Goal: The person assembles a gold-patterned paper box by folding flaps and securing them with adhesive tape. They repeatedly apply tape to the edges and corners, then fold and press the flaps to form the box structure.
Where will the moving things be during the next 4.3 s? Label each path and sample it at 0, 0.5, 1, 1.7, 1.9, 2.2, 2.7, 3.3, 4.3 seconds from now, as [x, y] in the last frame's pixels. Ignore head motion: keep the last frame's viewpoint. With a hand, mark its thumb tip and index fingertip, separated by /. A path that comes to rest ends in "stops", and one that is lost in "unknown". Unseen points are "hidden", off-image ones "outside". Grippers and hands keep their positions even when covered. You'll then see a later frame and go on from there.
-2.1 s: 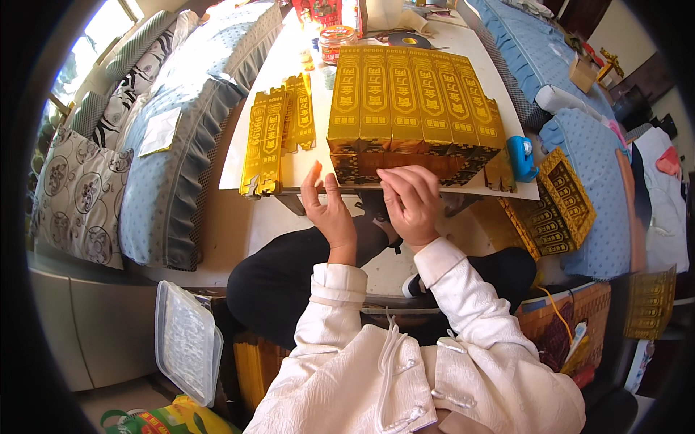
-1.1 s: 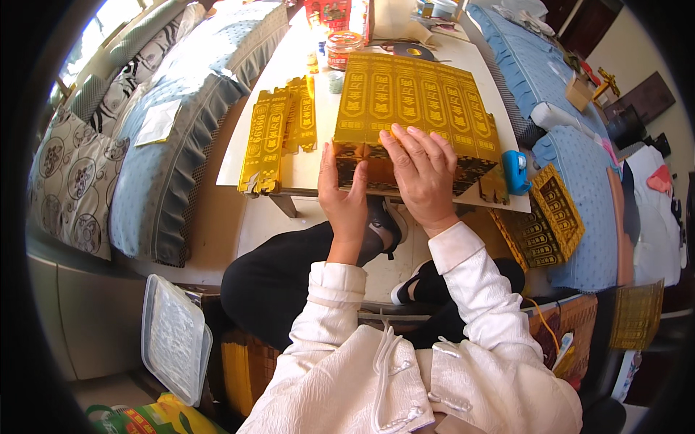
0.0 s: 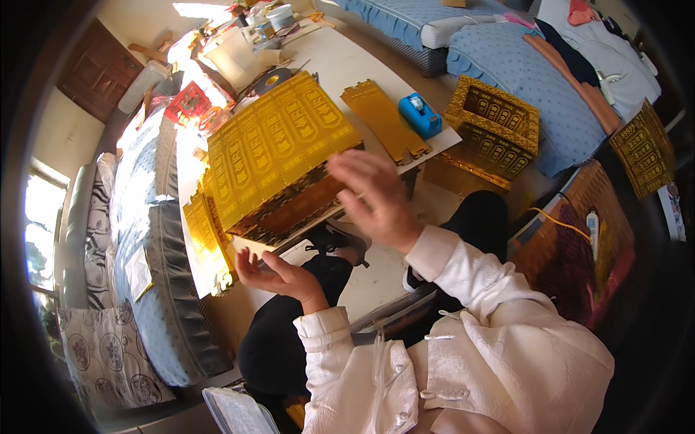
left hand: [269, 248]/[245, 248] [431, 141]/[441, 140] [408, 127]/[426, 129] [423, 123]/[429, 126] [427, 120]/[429, 122] [425, 103]/[421, 107] [415, 110]/[408, 116] [421, 113]/[417, 121] [426, 126]/[430, 133]
right hand: [346, 192]/[335, 166] [437, 115]/[439, 114] [421, 116]/[425, 123] [484, 185]/[480, 188] [487, 184]/[484, 186] [490, 181]/[487, 183] [468, 191]/[468, 195] [464, 198]/[465, 201] [463, 197]/[462, 202]

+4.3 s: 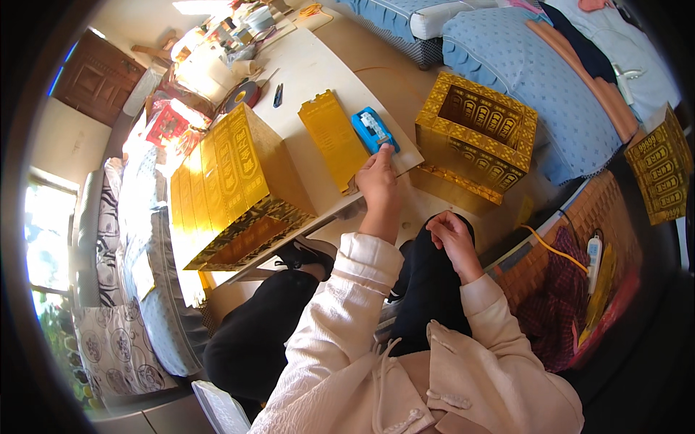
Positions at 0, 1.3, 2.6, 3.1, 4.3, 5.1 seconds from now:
strip of clear tape: [407, 184] [396, 196] [298, 266] [303, 264] [310, 222] [305, 220]
left hand: [384, 143]/[392, 150] [381, 162]/[376, 162] [287, 269]/[285, 266] [290, 271]/[287, 269] [280, 218]/[277, 212] [279, 213]/[275, 210]
right hand: [430, 222]/[429, 226] [412, 233]/[413, 234] [318, 261]/[285, 228] [327, 258]/[290, 232] [326, 235]/[332, 212] [327, 230]/[331, 213]

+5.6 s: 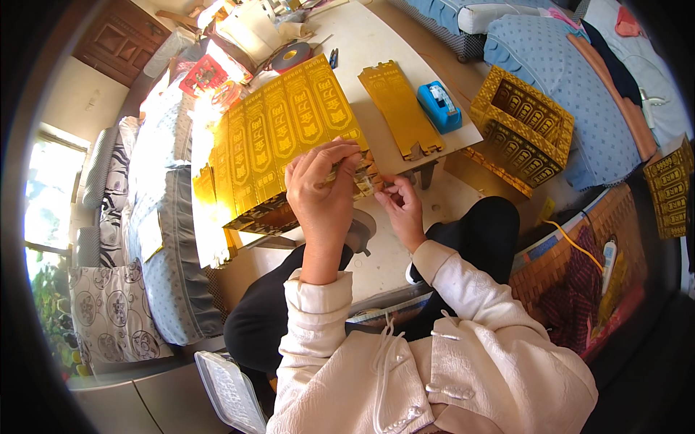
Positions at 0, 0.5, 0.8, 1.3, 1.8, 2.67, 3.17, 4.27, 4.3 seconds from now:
left hand: [354, 156]/[352, 150] [352, 153]/[348, 148] [350, 147]/[343, 140] [345, 143]/[346, 137] [318, 167]/[324, 154] [351, 213]/[346, 203] [443, 170]/[440, 154] [446, 123]/[440, 114] [446, 123]/[440, 114]
right hand: [376, 194]/[382, 178] [375, 194]/[381, 179] [375, 194]/[381, 179] [375, 191]/[380, 177] [408, 188]/[413, 174] [390, 184]/[391, 155] [449, 105]/[456, 104] [466, 146]/[468, 159] [467, 149]/[470, 162]

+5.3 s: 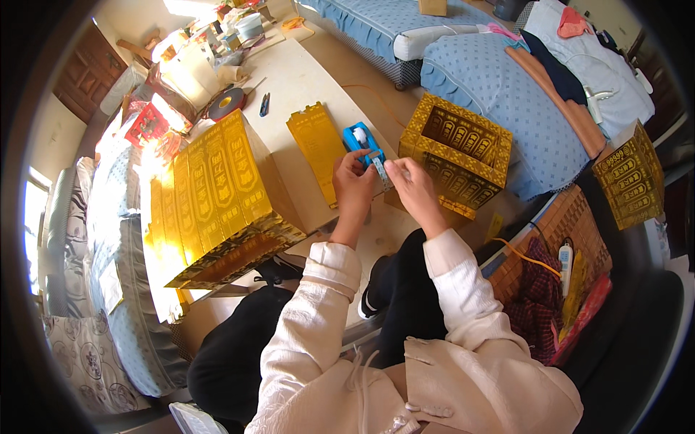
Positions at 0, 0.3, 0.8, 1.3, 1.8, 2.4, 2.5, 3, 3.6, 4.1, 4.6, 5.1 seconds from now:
blue tape dispenser: [363, 144] [361, 146] [363, 147] [363, 145] [379, 147] [367, 144] [367, 143] [371, 143] [380, 145] [380, 143] [376, 137] [382, 139]
left hand: [372, 166]/[366, 155] [370, 170]/[366, 153] [371, 168]/[364, 155] [374, 167]/[365, 158] [379, 167]/[372, 156] [385, 161]/[371, 161] [387, 161]/[372, 161] [387, 158]/[371, 159] [380, 137]/[373, 135] [382, 136]/[375, 135] [383, 136]/[377, 138] [383, 137]/[379, 139]
right hand: [384, 169]/[392, 171] [376, 168]/[381, 168] [405, 177]/[408, 171] [368, 146]/[375, 150] [389, 160]/[387, 164] [386, 151]/[388, 158] [386, 149]/[389, 156] [379, 124]/[384, 131] [382, 117]/[382, 123] [382, 113]/[382, 122] [380, 113]/[379, 119] [388, 106]/[386, 111]

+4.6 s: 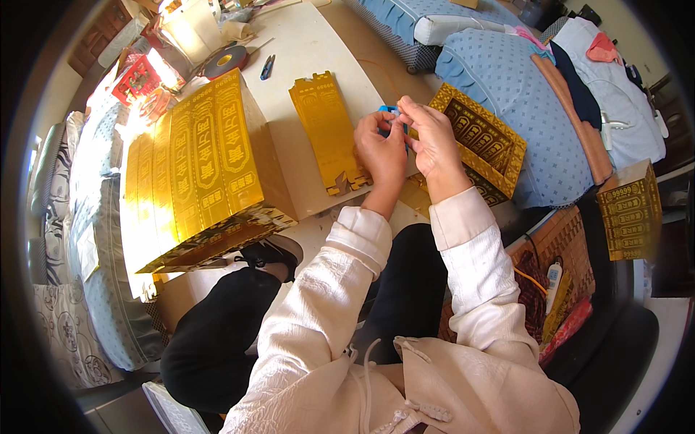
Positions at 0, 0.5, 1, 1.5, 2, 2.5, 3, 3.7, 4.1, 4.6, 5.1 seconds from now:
blue tape dispenser: [392, 122] [398, 125] [401, 125] [397, 128] [399, 131] [400, 137] [399, 138] [394, 135] stops
strip of clear tape: hidden hidden hidden hidden hidden hidden hidden hidden hidden [397, 152] [400, 180]
left hand: [398, 121]/[390, 122] [397, 123]/[392, 124] [395, 123]/[394, 121] [398, 122]/[391, 118] [395, 115]/[390, 117] [397, 117]/[393, 117] [394, 118]/[392, 120] [391, 134]/[385, 133] [391, 158]/[385, 144] [392, 157]/[384, 145] [394, 156]/[384, 160]
right hand: [403, 97]/[399, 102] [412, 90]/[408, 95] [409, 88]/[407, 91] [407, 89]/[403, 92] [408, 91]/[404, 94] [401, 87]/[398, 94] [402, 91]/[400, 100] [407, 90]/[403, 100] [403, 108]/[398, 117] [401, 159]/[395, 167] [407, 193]/[402, 201]

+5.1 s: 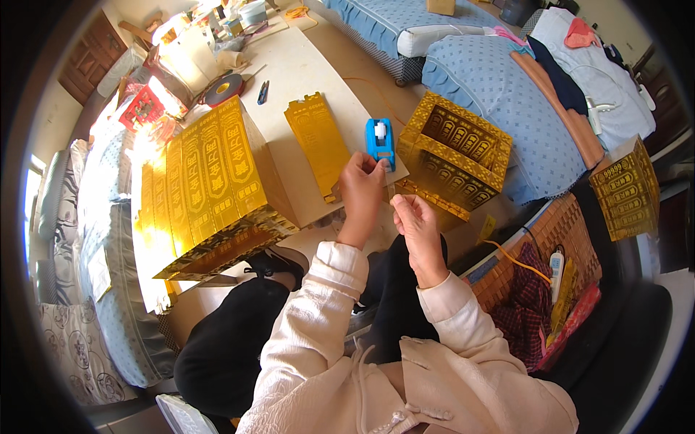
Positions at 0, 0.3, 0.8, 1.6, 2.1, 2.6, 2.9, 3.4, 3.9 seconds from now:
strip of clear tape: [389, 184] [388, 189] [390, 200] [296, 250] [194, 310] [191, 289] [188, 288] [195, 279] [192, 300]
left hand: [382, 164]/[373, 169] [366, 153]/[379, 163] [377, 152]/[383, 160] [256, 249]/[261, 243] [154, 298]/[154, 297] [158, 282]/[156, 277] [150, 277]/[150, 271] [161, 268]/[156, 268] [139, 290]/[152, 284]
right hand: [396, 195]/[392, 203] [395, 202]/[392, 208] [398, 224]/[396, 228] [330, 297]/[332, 297] [234, 322]/[239, 320] [225, 305]/[229, 303] [225, 307]/[230, 305] [228, 293]/[232, 293] [243, 323]/[245, 321]

